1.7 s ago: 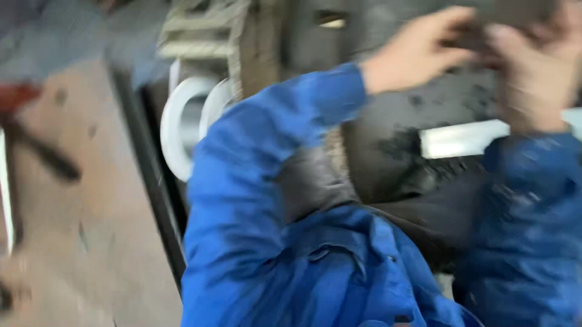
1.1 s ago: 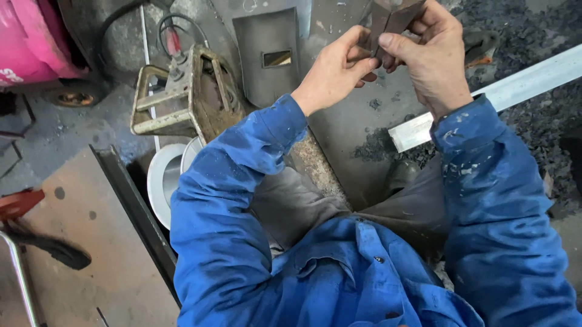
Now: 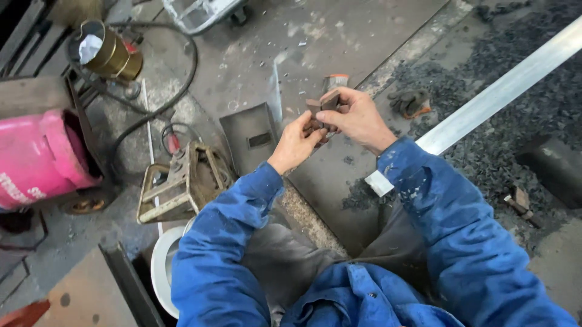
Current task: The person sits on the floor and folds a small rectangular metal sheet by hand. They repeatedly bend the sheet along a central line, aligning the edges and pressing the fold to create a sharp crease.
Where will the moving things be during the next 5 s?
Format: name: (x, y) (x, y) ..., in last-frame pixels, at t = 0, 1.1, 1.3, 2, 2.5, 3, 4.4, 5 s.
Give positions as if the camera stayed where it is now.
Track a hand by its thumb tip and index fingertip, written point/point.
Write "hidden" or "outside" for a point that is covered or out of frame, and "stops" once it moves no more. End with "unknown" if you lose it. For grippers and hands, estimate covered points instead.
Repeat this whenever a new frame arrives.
small rusty metal sheet pieces: (322, 106) (323, 117) (324, 119) (333, 121) (331, 123) (332, 124) (335, 122) (336, 119)
left hand: (323, 131)/(323, 120) (331, 137)/(328, 133) (333, 139)/(329, 134) (337, 137)/(336, 134) (338, 139)/(333, 142) (336, 137)/(337, 137) stops
right hand: (321, 116)/(321, 104) (323, 121)/(325, 111) (324, 119)/(328, 111) (330, 116)/(333, 109) (331, 122)/(335, 109) (330, 119)/(335, 104) (332, 110)/(338, 98) (333, 110)/(338, 97)

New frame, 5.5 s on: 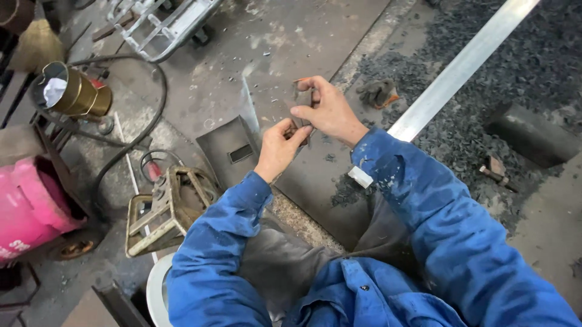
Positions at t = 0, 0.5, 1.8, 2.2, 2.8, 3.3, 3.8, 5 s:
left hand: (308, 128)/(302, 136) (306, 124)/(296, 128) (303, 120)/(300, 118) (305, 122)/(300, 118) (310, 126)/(309, 124) (313, 129)/(311, 122) (313, 129)/(312, 122) (293, 112)/(306, 117)
right hand: (296, 109)/(301, 86) (301, 102)/(303, 87) (301, 97)/(298, 86) (301, 99)/(298, 91) (304, 95)/(304, 87) (298, 105)/(299, 88) (297, 105)/(298, 89) (298, 100)/(291, 83)

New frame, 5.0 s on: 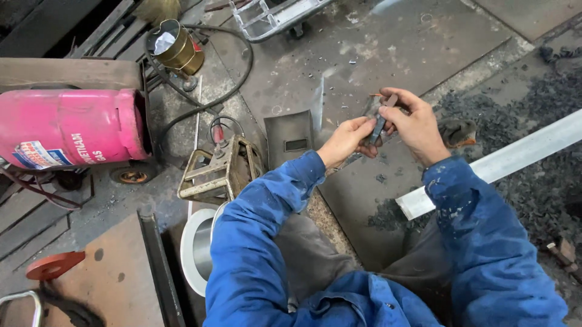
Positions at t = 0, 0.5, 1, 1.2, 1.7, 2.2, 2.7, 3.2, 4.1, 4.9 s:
small rusty metal sheet pieces: (380, 118) (385, 110) (379, 126) (377, 137) (373, 140) (372, 138) (362, 117) (361, 115) (367, 118) (363, 111)
left hand: (371, 119)/(380, 128) (369, 121)/(369, 117) (376, 131)/(375, 126) (378, 131)/(370, 129) (377, 130)/(373, 136) (375, 126)/(369, 131) (360, 111)/(360, 111) (360, 107)/(361, 103) (360, 107)/(364, 99) (348, 99)/(350, 95)
right hand: (384, 108)/(382, 91) (389, 107)/(399, 86) (392, 107)/(393, 90) (388, 108)/(386, 93) (380, 116)/(377, 103) (378, 116)/(377, 106) (367, 135)/(374, 124) (369, 128)/(377, 120) (381, 127)/(378, 118) (374, 131)/(380, 109)

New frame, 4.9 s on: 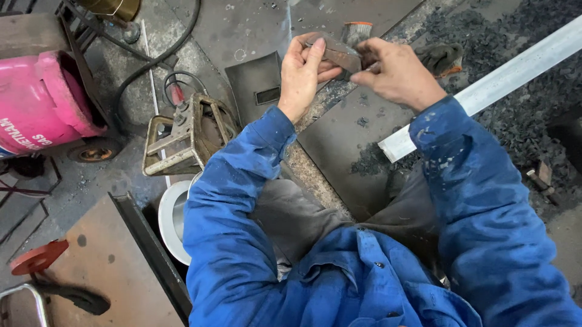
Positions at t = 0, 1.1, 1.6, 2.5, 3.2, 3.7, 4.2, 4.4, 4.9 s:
small rusty metal sheet pieces: (338, 55) (352, 43) (359, 44) (346, 65) (347, 55) (336, 75) (340, 69) stops
left hand: (319, 42)/(321, 36) (328, 49)/(330, 42) (339, 63)/(340, 64) (349, 83)/(348, 81) (343, 67)/(343, 63) (330, 52)/(344, 62) (334, 56)/(341, 59) (336, 58)/(346, 57) (337, 56)/(344, 51)
right hand: (353, 78)/(358, 49) (373, 49)/(374, 21) (388, 42)/(379, 14) (364, 64)/(344, 50) (357, 60)/(359, 44) (347, 69)/(336, 64) (346, 66)/(349, 53) (348, 64)/(349, 51) (349, 60)/(348, 47)

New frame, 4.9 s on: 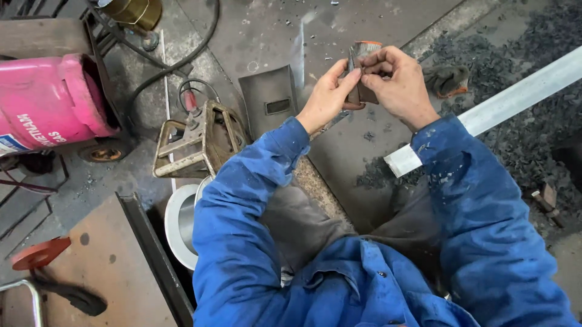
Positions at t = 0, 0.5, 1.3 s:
left hand: (355, 72)/(361, 67) (356, 77)/(362, 71) (348, 71)/(350, 76)
right hand: (366, 76)/(366, 64) (364, 82)/(363, 71) (346, 100)/(354, 73)

